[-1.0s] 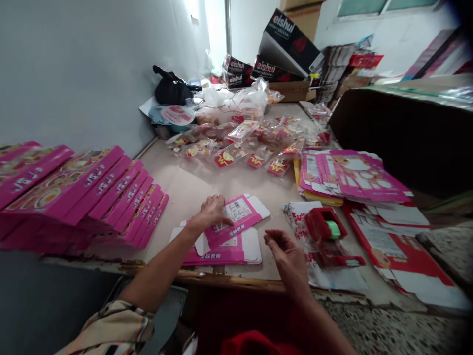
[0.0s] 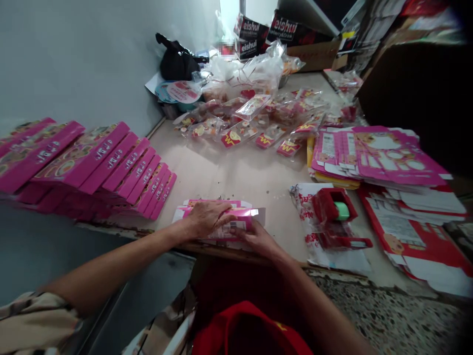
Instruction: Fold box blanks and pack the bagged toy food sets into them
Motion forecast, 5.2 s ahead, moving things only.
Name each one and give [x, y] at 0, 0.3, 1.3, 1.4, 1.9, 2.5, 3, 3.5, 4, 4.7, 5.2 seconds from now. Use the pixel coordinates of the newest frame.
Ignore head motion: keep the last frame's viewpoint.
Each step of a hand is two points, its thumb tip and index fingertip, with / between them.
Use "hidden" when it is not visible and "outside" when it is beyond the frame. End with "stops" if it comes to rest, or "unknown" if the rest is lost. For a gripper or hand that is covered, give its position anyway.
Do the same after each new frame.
pink toy food box: [225, 221] [218, 219] [240, 267] [241, 274] [249, 270] [250, 264] [247, 268] [250, 254] [257, 274] [279, 287] [270, 299]
left hand: [232, 214]/[232, 210] [236, 200]/[229, 207] [224, 232]/[210, 213] [220, 230]/[214, 215] [239, 221]/[236, 207] [242, 229]/[242, 220] [245, 222]/[243, 227] [248, 212]/[240, 216] [257, 237]/[254, 237] [310, 245]/[298, 250] [315, 305]/[302, 265]
right hand: [228, 226]/[227, 219] [232, 212]/[232, 208] [243, 238]/[252, 202] [245, 235]/[248, 213] [261, 222]/[261, 213] [264, 224]/[259, 224] [263, 229]/[265, 229] [353, 236]/[356, 219] [362, 236]/[366, 243] [376, 283]/[376, 289] [312, 271]/[311, 275]

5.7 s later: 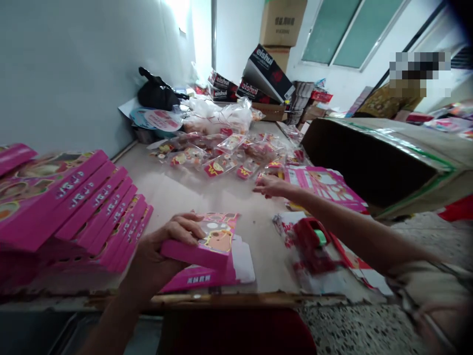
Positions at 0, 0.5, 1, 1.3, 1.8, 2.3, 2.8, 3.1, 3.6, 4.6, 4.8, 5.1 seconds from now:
pink toy food box: [207, 242] [194, 224] [173, 218] [187, 216] [202, 215] [203, 212] [204, 209] [206, 211] [209, 214] [203, 206] [219, 240] [267, 330]
clear bag of toy food: [248, 170] [248, 168] [248, 166] [225, 150] [225, 173] [198, 201] hidden hidden hidden hidden hidden hidden
left hand: [200, 252]/[190, 250] [205, 216]/[193, 193] [183, 223]/[156, 172] [205, 246]/[180, 190] [229, 233]/[195, 188] unknown

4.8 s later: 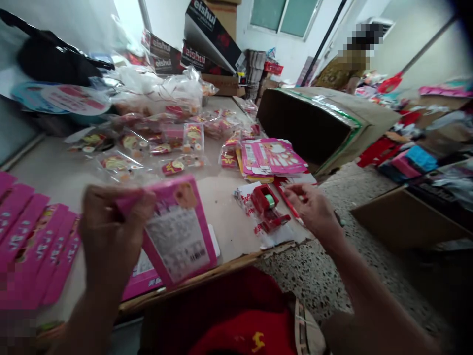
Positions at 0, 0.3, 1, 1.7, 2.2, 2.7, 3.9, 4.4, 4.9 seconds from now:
pink toy food box: [171, 232] [231, 295] [248, 301] [253, 322] outside outside stops
pink toy food box: [144, 274] [144, 274] [144, 274] [144, 274] [144, 274] [144, 274] [196, 258] [181, 260] [179, 263]
left hand: [154, 198]/[135, 194] [224, 246]/[219, 247] [250, 241]/[246, 253] [275, 286]/[259, 263] unknown
right hand: [280, 191]/[278, 190] [279, 214]/[280, 218] [289, 228]/[293, 234] [264, 268]/[258, 254] unknown

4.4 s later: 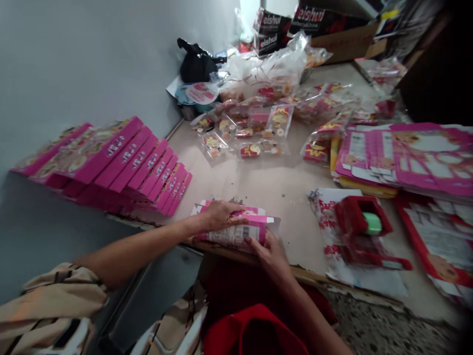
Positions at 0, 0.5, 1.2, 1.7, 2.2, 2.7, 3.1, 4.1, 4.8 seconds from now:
pink toy food box: [235, 231] [232, 232] [244, 281] [238, 274] [240, 268] [237, 265] [249, 269] [289, 303] [288, 333]
left hand: [247, 221]/[247, 212] [251, 218]/[253, 210] [223, 229]/[224, 214] [232, 226]/[228, 212] [236, 227]/[240, 219] [237, 221]/[238, 223] [248, 236]/[246, 231] [311, 250]/[305, 247] [348, 316]/[333, 271]
right hand: [246, 235]/[244, 228] [248, 233]/[248, 221] [255, 238]/[259, 212] [253, 225]/[251, 213] [246, 226]/[248, 227] [247, 226]/[251, 226] [289, 259]/[288, 229] [391, 275]/[388, 281] [329, 288]/[316, 271]

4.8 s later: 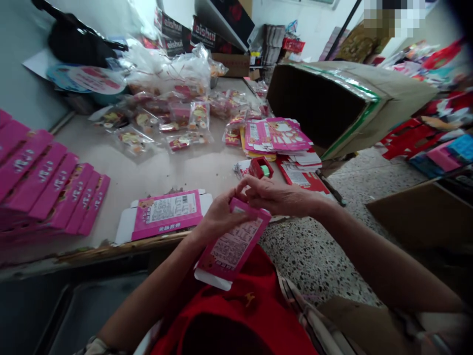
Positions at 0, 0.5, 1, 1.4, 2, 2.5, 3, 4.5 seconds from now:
pink toy food box: [233, 244] [134, 190] [151, 194] [135, 175] [163, 197] [159, 190] [163, 168] [154, 181]
clear bag of toy food: [187, 141] [187, 141] [195, 153] [197, 155] [227, 203] [214, 188] [162, 150] hidden
left hand: [261, 217]/[253, 202] [122, 204]/[114, 203] [176, 200]/[166, 170] [153, 192]/[127, 156] [172, 211]/[188, 178] [169, 205]/[177, 167] [160, 169]/[162, 155] [146, 168]/[141, 164]
right hand: [249, 206]/[242, 201] [196, 151]/[194, 148] [185, 156]/[187, 149] [176, 139]/[181, 133] [198, 191]/[192, 190] [229, 175]/[233, 177] [176, 154]/[180, 144] [161, 162]/[151, 159]

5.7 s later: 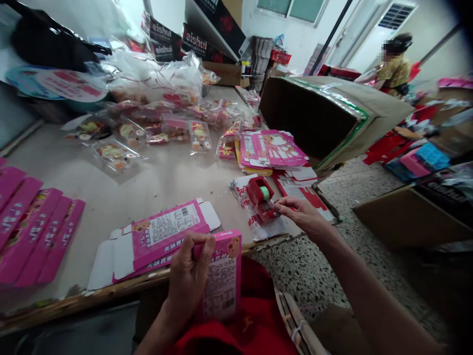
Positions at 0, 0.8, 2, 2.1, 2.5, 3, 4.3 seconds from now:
pink toy food box: [220, 276] [241, 279] hidden outside [86, 234] [92, 229] [92, 229]
pink toy food box: [166, 230] [166, 230] [166, 230] [166, 230] [166, 230] [176, 236] [187, 226]
left hand: [211, 240]/[210, 246] [248, 230]/[244, 240] unknown
right hand: [272, 206]/[273, 211] [288, 228]/[293, 236] unknown

